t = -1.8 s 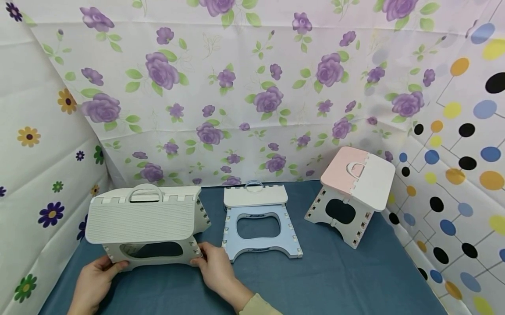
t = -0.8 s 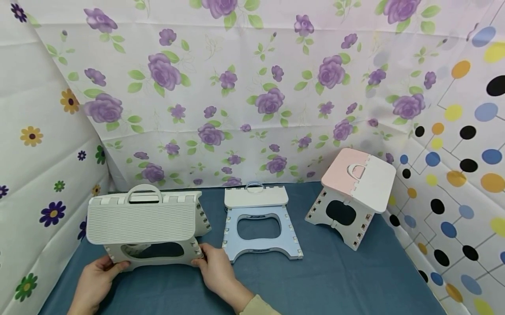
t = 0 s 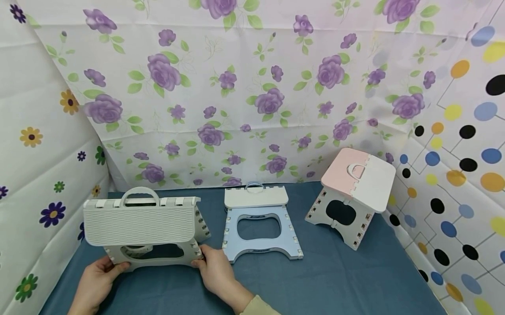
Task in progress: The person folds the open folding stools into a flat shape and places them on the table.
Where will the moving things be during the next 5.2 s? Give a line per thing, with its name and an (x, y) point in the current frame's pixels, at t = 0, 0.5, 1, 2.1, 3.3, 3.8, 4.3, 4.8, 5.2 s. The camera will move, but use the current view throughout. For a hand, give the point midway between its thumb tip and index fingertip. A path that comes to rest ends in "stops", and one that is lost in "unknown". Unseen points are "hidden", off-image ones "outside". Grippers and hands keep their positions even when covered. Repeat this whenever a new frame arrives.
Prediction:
gray-green folding stool: (147, 228) (145, 230) (141, 236) (141, 236) (151, 222) (162, 224) (165, 228) stops
left hand: (129, 254) (130, 255) (130, 257) (122, 251) (119, 244) (119, 242) (119, 239) unknown

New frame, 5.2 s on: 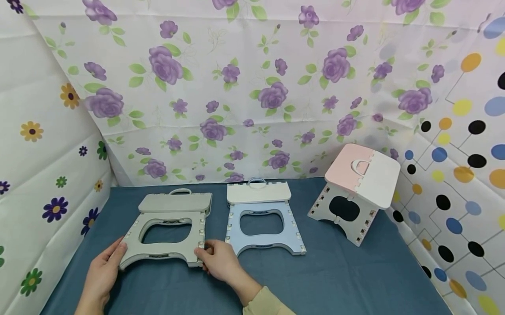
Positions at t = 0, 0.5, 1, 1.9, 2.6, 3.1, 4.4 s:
left hand: (124, 235) (131, 239) (132, 243) (131, 244) (132, 242) (128, 238) (152, 221)
right hand: (195, 245) (196, 247) (196, 247) (195, 254) (195, 252) (196, 247) (307, 225)

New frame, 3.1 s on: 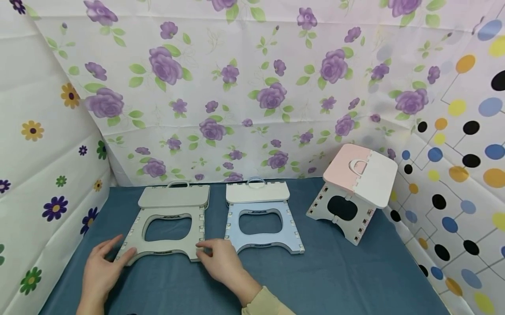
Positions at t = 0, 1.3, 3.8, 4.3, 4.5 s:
left hand: (128, 238) (151, 220) (220, 227) (223, 229) (225, 229)
right hand: (195, 247) (306, 224) unknown

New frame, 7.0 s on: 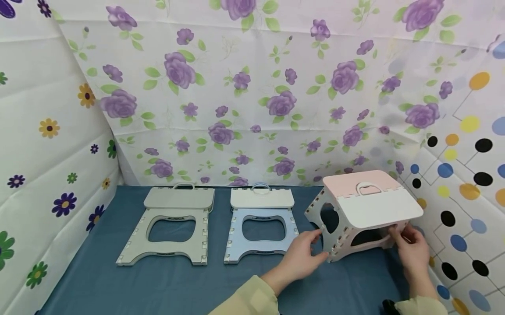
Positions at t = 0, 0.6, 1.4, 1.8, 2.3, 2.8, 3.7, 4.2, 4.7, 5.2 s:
right hand: (392, 223) (383, 231) (376, 245) stops

